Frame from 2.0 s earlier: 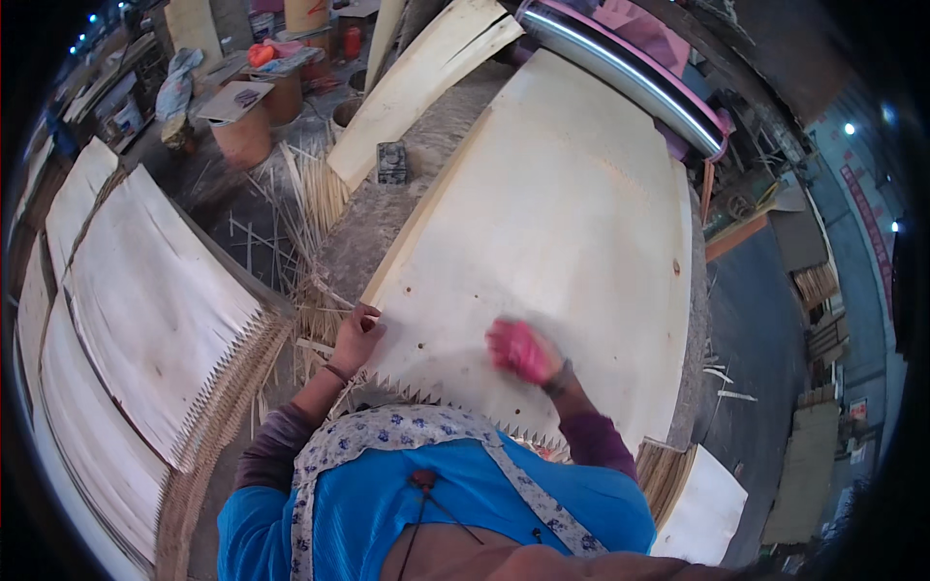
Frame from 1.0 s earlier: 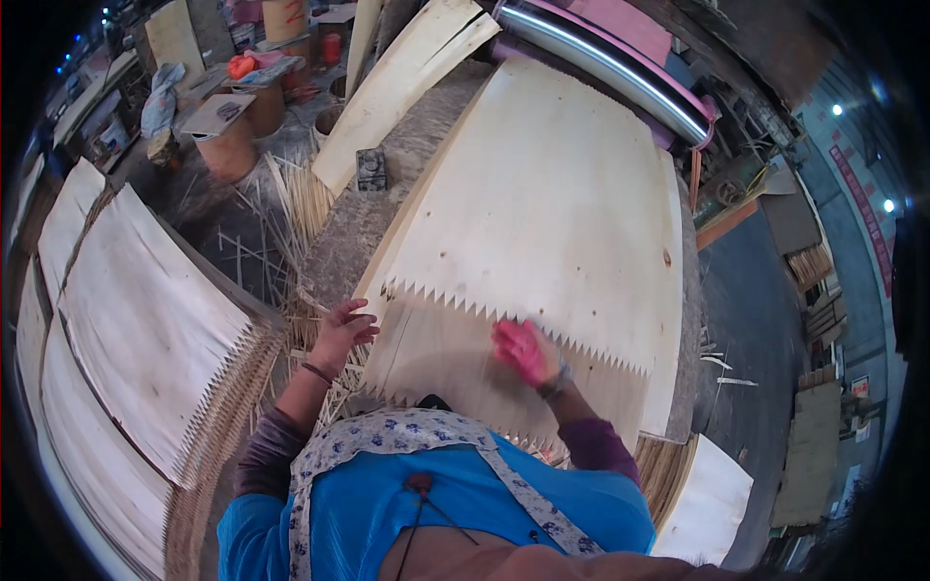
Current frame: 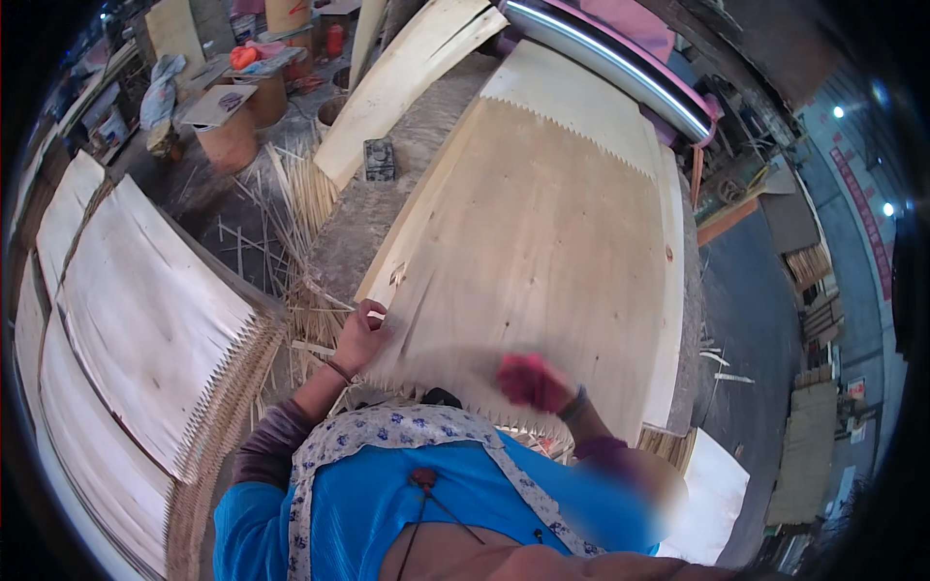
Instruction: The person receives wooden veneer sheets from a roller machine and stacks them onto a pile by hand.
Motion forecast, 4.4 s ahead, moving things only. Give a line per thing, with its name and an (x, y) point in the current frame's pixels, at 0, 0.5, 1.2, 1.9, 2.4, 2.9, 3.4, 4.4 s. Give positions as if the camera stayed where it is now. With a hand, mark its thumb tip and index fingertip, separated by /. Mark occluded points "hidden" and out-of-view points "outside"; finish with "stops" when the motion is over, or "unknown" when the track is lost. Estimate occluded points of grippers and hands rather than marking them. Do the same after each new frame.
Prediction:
tan veneer sheet with serrated edge: (530, 247) (542, 235) (572, 188) (597, 83) (597, 83) (597, 83) hidden hidden
pinkish veneer sheet with brown knots: hidden hidden (474, 360) (474, 360) (551, 246) (556, 198) (571, 149) (599, 113)
cream veneer sheet with serrated edge: hidden hidden hidden hidden hidden hidden (500, 262) (544, 208)
left hand: (391, 330)/(383, 314) (393, 318)/(387, 298) (386, 272)/(385, 261) (388, 328)/(381, 311) (404, 301)/(401, 283) (363, 298)/(364, 285) (372, 323)/(373, 314) (406, 251)/(400, 245)
right hand: (536, 356)/(508, 360) (528, 417)/(494, 422) (562, 332)/(547, 330) (550, 228)/(532, 224) (533, 412)/(498, 427) (553, 333)/(534, 333) (576, 216)/(565, 217) (510, 382)/(484, 378)

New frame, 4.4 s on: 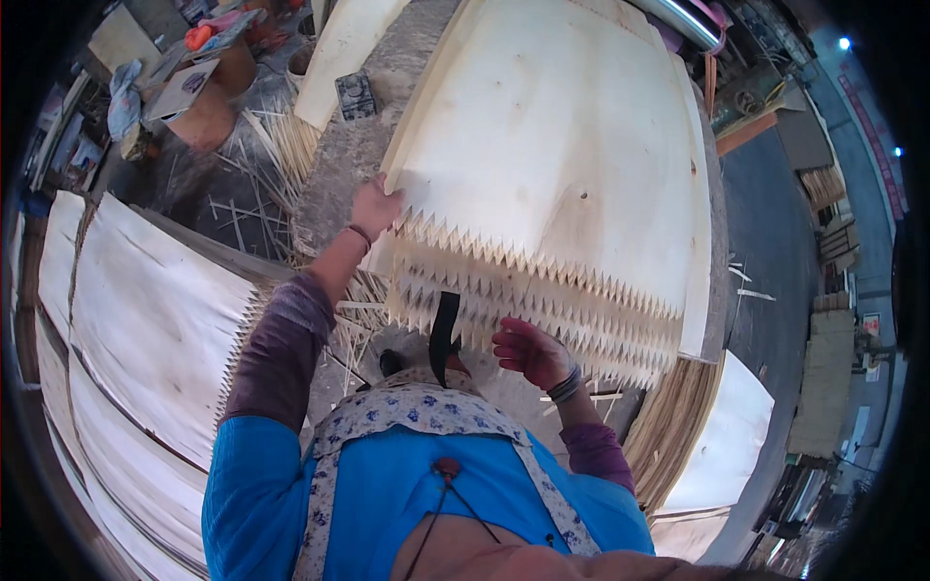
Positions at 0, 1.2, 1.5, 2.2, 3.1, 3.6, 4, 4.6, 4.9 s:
cream veneer sheet with serrated edge: (552, 123) (593, 103) (589, 61) (596, 4) hidden hidden hidden hidden hidden
cream veneer sheet with cracked knot: hidden hidden (532, 213) (561, 124) (571, 85) (572, 64) (561, 80) (567, 87) (568, 85)
left hand: (400, 191)/(394, 186) (389, 163)/(393, 162) (389, 207)/(382, 194) (409, 171)/(399, 164) (387, 231)/(388, 220) (378, 397)/(381, 393) (360, 320)/(358, 312) (410, 189)/(394, 192) (408, 186)/(398, 200)
right hand: (536, 327)/(507, 323) (587, 250)/(555, 244) (588, 155)/(574, 158) (566, 261)/(531, 267) (586, 197)/(568, 206) (586, 149)/(574, 160) (586, 191)/(577, 204) stops

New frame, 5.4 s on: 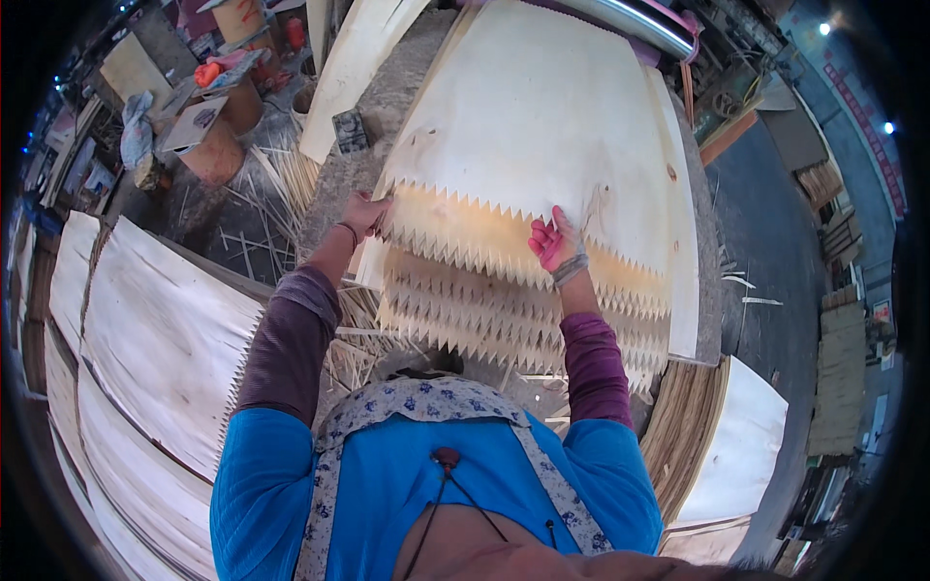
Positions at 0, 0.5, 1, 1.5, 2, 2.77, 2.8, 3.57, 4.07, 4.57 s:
left hand: (393, 197)/(384, 208) (405, 205)/(393, 205) (400, 233)/(397, 246) stops
right hand: (559, 210)/(552, 222) (564, 222)/(556, 233) (555, 239)/(545, 241) stops

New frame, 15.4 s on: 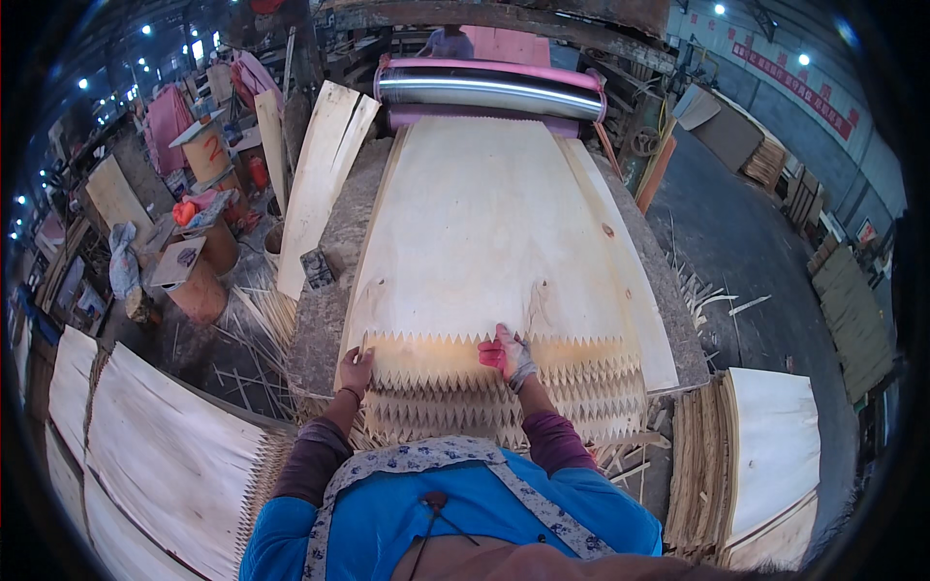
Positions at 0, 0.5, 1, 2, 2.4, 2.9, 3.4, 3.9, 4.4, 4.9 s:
cream veneer sheet with cracked knot: (484, 221) (485, 221) (487, 221) (486, 220) (485, 222) (483, 200) (482, 190) stops
left hand: (370, 350)/(359, 347) (371, 350)/(363, 349) (372, 350)/(363, 350) (371, 350)/(361, 349) (372, 349)/(364, 349) (370, 355)/(358, 351) (371, 366)/(362, 353) stops
right hand: (502, 325)/(494, 337) (503, 325)/(495, 337) (503, 326)/(495, 335) (502, 326)/(495, 336) (508, 325)/(496, 334) (505, 292)/(491, 300) (498, 276)/(490, 285) (497, 271)/(492, 276) stops

